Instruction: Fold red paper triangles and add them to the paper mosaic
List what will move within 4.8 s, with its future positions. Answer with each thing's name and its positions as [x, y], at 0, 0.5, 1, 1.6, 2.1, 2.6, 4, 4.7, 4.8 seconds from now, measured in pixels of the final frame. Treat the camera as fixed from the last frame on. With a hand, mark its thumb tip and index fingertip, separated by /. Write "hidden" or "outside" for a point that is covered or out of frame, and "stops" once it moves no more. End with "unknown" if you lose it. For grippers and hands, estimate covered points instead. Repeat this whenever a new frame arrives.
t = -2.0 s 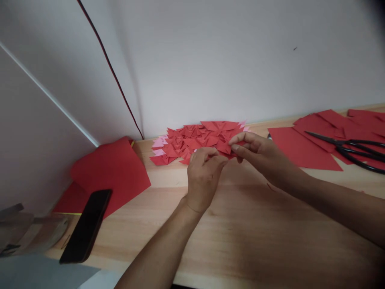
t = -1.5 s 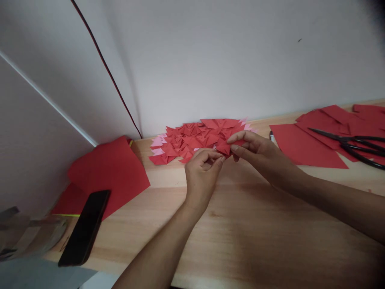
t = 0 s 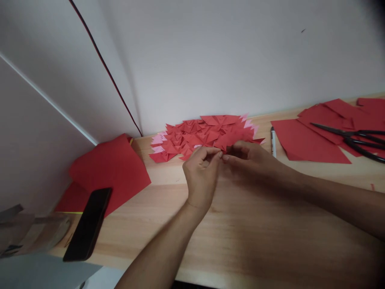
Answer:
left hand: [220, 153]/[222, 153] [222, 153]/[221, 152] [223, 155]/[224, 156] [219, 159]/[221, 162] [221, 160]/[220, 162] [223, 156]/[215, 156] [225, 156]/[223, 162] stops
right hand: [222, 158]/[228, 160] [225, 154]/[233, 163] [226, 153]/[236, 165] [226, 161]/[233, 170] [225, 160]/[233, 169] [226, 158]/[238, 165] [227, 154]/[228, 156] stops

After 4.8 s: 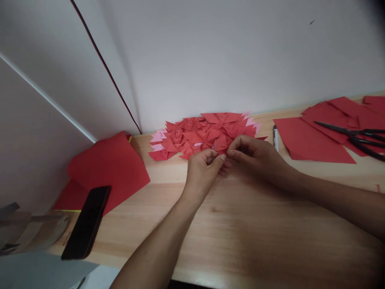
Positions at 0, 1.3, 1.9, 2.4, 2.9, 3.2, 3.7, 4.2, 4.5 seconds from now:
left hand: [226, 155]/[225, 162] [226, 157]/[221, 165] [222, 158]/[225, 163] [221, 159]/[224, 164] [222, 161]/[223, 166] [222, 160]/[224, 169] [223, 158]/[222, 162] [222, 159]/[222, 157] [223, 157]/[219, 157]
right hand: [227, 151]/[232, 155] [229, 154]/[233, 159] [227, 154]/[233, 159] [229, 158]/[236, 163] unknown

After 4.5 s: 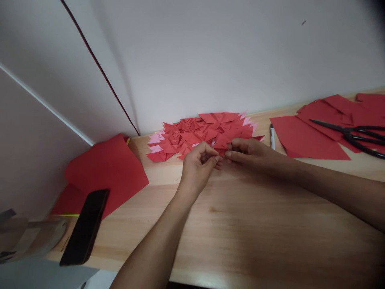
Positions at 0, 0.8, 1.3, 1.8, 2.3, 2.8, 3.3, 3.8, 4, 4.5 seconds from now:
left hand: [221, 157]/[217, 157] [222, 159]/[219, 161] [218, 162]/[222, 164] [221, 160]/[220, 160] [226, 155]/[221, 162] [221, 163]/[220, 165] [222, 160]/[219, 167] [221, 160]/[220, 170] stops
right hand: [224, 156]/[234, 159] [226, 156]/[228, 159] [223, 156]/[229, 159] [223, 155]/[230, 159] [223, 156]/[233, 159] [223, 159]/[232, 163] [223, 158]/[231, 163] [224, 157]/[232, 163] [222, 159]/[235, 165] [224, 161]/[233, 171]

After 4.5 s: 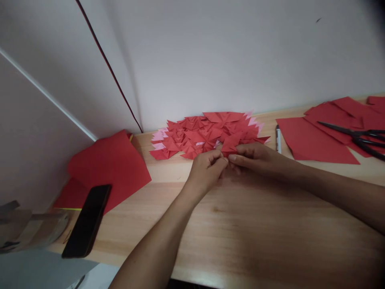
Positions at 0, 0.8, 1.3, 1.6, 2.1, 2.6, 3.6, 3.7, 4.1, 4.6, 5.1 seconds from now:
small folded red paper piece: [230, 148] [230, 151] [231, 148] [231, 147] [231, 148] [229, 149] [227, 152] [226, 151] [226, 149] [223, 143] [222, 144]
left hand: [226, 160]/[226, 170] [225, 160]/[224, 170] [227, 158]/[223, 169] [231, 156]/[227, 167] [235, 157]/[226, 169] [232, 155]/[225, 167] [218, 149]/[211, 166] [219, 150]/[213, 167] [211, 150]/[218, 148] [207, 144]/[202, 146] [205, 142]/[200, 144]
right hand: [228, 160]/[237, 171] [230, 160]/[240, 170] [228, 159]/[241, 170] [229, 158]/[242, 170] stops

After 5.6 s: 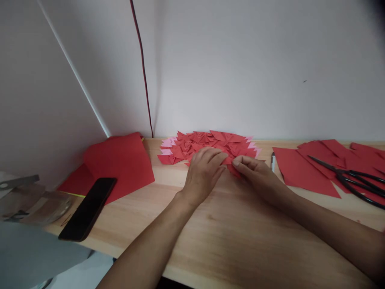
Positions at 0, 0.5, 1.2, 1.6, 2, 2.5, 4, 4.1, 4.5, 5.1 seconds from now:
small folded red paper piece: [230, 163] [229, 164] [228, 166] [229, 165] [229, 170] [228, 174] [226, 167] [227, 169] [226, 166] [229, 165]
left hand: [224, 166]/[228, 157] [222, 164]/[225, 161] [223, 168]/[228, 170] [227, 168]/[227, 172] [226, 169]/[225, 178] [227, 169]/[228, 178] [225, 164]/[229, 172] [228, 168]/[230, 174] [225, 165]/[230, 171] [225, 166]/[232, 169]
right hand: [232, 161]/[236, 172] [230, 164]/[233, 169] [231, 164]/[229, 163] [231, 165]/[231, 165] [231, 165]/[229, 165] [235, 166]/[232, 171] [236, 169]/[230, 173] [236, 171]/[228, 174] [232, 170]/[229, 172] [232, 164]/[234, 166]

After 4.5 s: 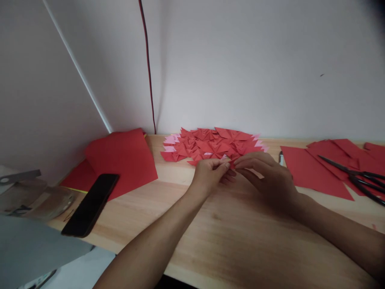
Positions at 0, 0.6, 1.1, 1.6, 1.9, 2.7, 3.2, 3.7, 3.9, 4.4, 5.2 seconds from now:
left hand: [231, 163]/[236, 170] [232, 164]/[238, 168] [231, 164]/[236, 167] [231, 163]/[236, 168] [233, 164]/[238, 169] [231, 169]/[233, 170] [232, 165]/[230, 167] [232, 163]/[228, 165] [233, 163]/[230, 165] [234, 165]/[232, 165] [233, 166]/[233, 168]
right hand: [239, 169]/[235, 171] [239, 163]/[241, 165] [237, 165]/[235, 165] [237, 165]/[239, 167] [237, 163]/[239, 167] [235, 166]/[240, 174] [233, 166]/[241, 173] [235, 166]/[239, 165] [237, 165]/[238, 161] [236, 164]/[238, 166] [234, 165]/[239, 167]

